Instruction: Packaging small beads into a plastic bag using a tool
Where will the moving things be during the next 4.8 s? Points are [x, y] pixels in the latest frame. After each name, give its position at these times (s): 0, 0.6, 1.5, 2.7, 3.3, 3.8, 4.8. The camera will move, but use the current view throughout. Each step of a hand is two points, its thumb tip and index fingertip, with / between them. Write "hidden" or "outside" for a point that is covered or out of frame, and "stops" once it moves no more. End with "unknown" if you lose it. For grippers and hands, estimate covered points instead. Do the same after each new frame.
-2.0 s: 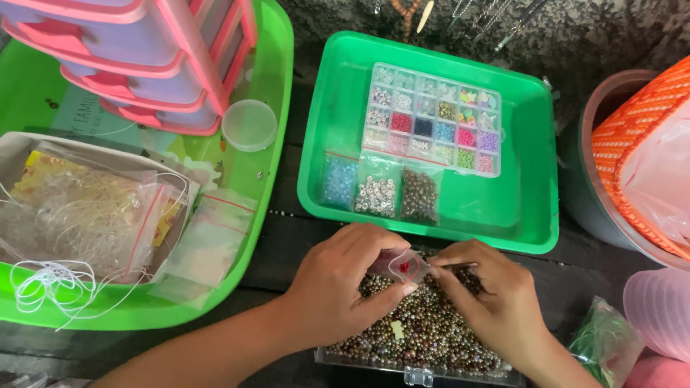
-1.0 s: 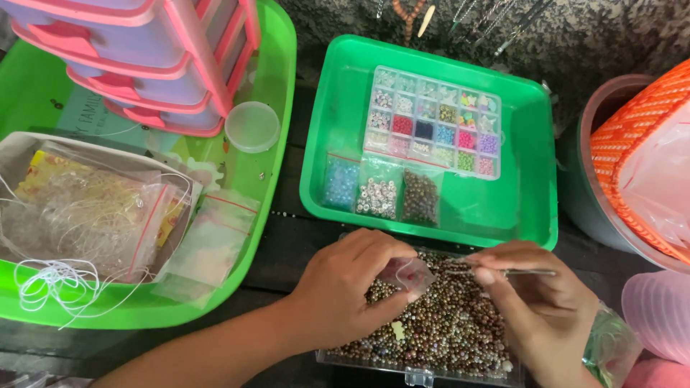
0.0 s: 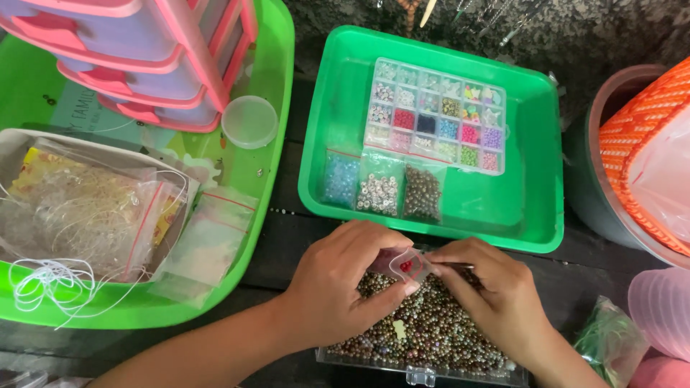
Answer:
metal tweezers: [451, 265] [451, 281] [438, 275] [450, 285] [447, 266] [445, 278] [492, 273]
right hand: [437, 271]/[430, 258] [436, 290]/[431, 288] [422, 282]/[418, 268] [428, 280]/[422, 263] [429, 272]/[422, 252] [426, 283]/[416, 266] [474, 276]/[472, 272]

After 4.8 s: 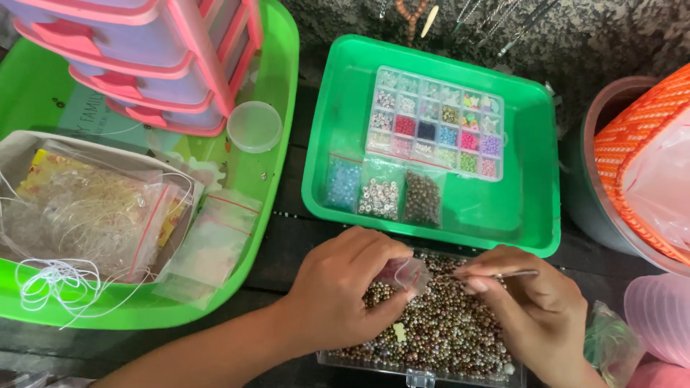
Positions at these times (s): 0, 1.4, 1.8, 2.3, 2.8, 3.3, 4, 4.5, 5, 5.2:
metal tweezers: [491, 276] [446, 262] [438, 267] [436, 272] [475, 278] [450, 275] [457, 271] [459, 267] [458, 264] [452, 267]
right hand: [472, 279]/[471, 275] [434, 269]/[424, 254] [424, 276]/[418, 261] [421, 280]/[414, 262] [456, 288]/[455, 273] [435, 284]/[430, 269] [440, 280]/[435, 267] [448, 273]/[442, 262] [445, 271]/[442, 260] [441, 275]/[436, 266]

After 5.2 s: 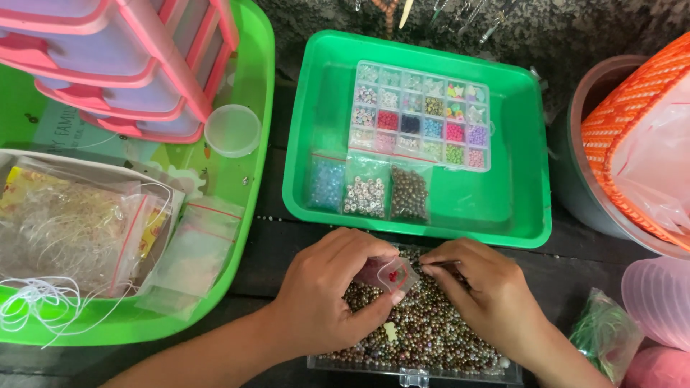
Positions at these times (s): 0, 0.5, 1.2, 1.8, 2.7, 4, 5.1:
metal tweezers: [441, 263] [439, 265] [453, 262] [442, 264] [479, 271] [456, 262] [451, 270]
right hand: [430, 272]/[424, 263] [429, 273]/[423, 264] [438, 273]/[432, 266] [428, 271]/[426, 263] [456, 281]/[451, 271] [444, 273]/[440, 265] [438, 281]/[432, 275]

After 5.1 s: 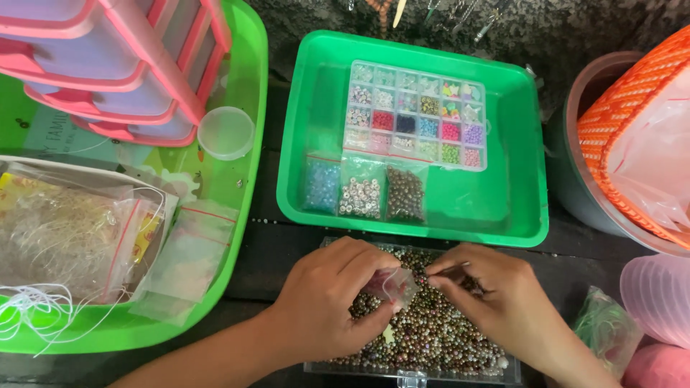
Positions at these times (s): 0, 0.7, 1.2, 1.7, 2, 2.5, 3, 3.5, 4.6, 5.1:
small clear bag of red beads: [391, 285] [392, 285] [391, 285] [390, 284] [390, 284] [391, 286] [384, 278] [383, 274] stops
metal tweezers: [447, 271] [437, 269] [467, 266] [438, 266] [438, 267] [496, 261] [447, 307] [416, 286] [463, 288] [471, 324]
left hand: [398, 300]/[395, 270] [400, 300]/[393, 270] [399, 300]/[395, 270] [399, 301]/[394, 267] [399, 301]/[394, 267] [397, 303]/[395, 272] [394, 293]/[390, 261] [395, 287]/[387, 257] stops
right hand: [434, 281]/[429, 275] [425, 277]/[420, 272] [444, 277]/[442, 272] [426, 276]/[420, 270] [428, 277]/[420, 274] [473, 272]/[469, 262] [427, 316]/[419, 298] [414, 297]/[399, 297] [449, 306]/[436, 302] [455, 341]/[443, 339]

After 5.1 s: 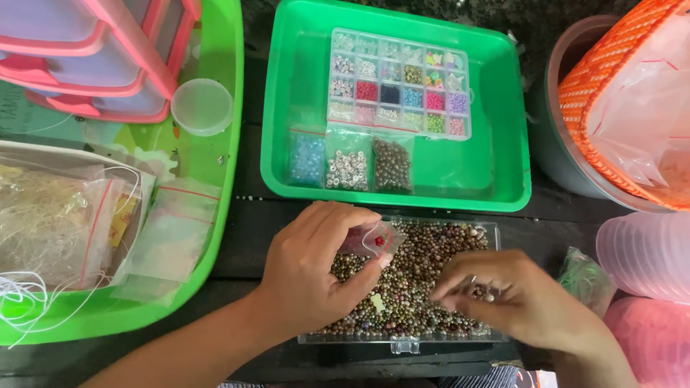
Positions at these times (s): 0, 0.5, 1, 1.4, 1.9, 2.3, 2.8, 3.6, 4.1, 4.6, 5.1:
small clear bag of red beads: [373, 239] [370, 237] [375, 240] [380, 245] [379, 246] [380, 249] [380, 259] stops
metal tweezers: [460, 287] [440, 259] [428, 280] [447, 264] [432, 274] [464, 227] [448, 272] [433, 276] [476, 256] [446, 280] [430, 288]
left hand: [385, 254]/[379, 223] [384, 251]/[377, 221] [388, 254]/[382, 226] [390, 260]/[384, 230] [392, 262]/[383, 230] [390, 264]/[385, 233] [391, 275]/[384, 240] [390, 280]/[387, 254] [392, 284]/[388, 249] [392, 279]/[388, 244] [391, 277]/[388, 251]
right hand: [445, 304]/[433, 303] [422, 275]/[412, 276] [417, 294]/[408, 295] [432, 279]/[425, 279] [415, 293]/[407, 286] [444, 237]/[437, 229] [423, 281]/[430, 266] [412, 284]/[414, 275] [450, 256]/[458, 251] [420, 287]/[421, 279] [408, 298]/[408, 291]

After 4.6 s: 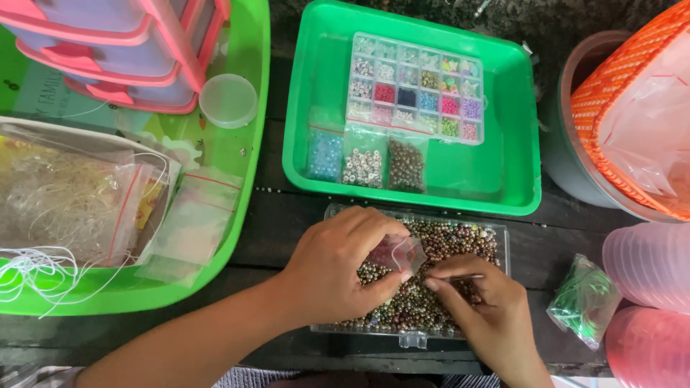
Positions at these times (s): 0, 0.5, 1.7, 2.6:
metal tweezers: [456, 278] [441, 285] [468, 276] [456, 254]
right hand: [431, 285]/[432, 277] [418, 294]/[418, 288] [448, 286]/[442, 285] [445, 261]/[432, 255]

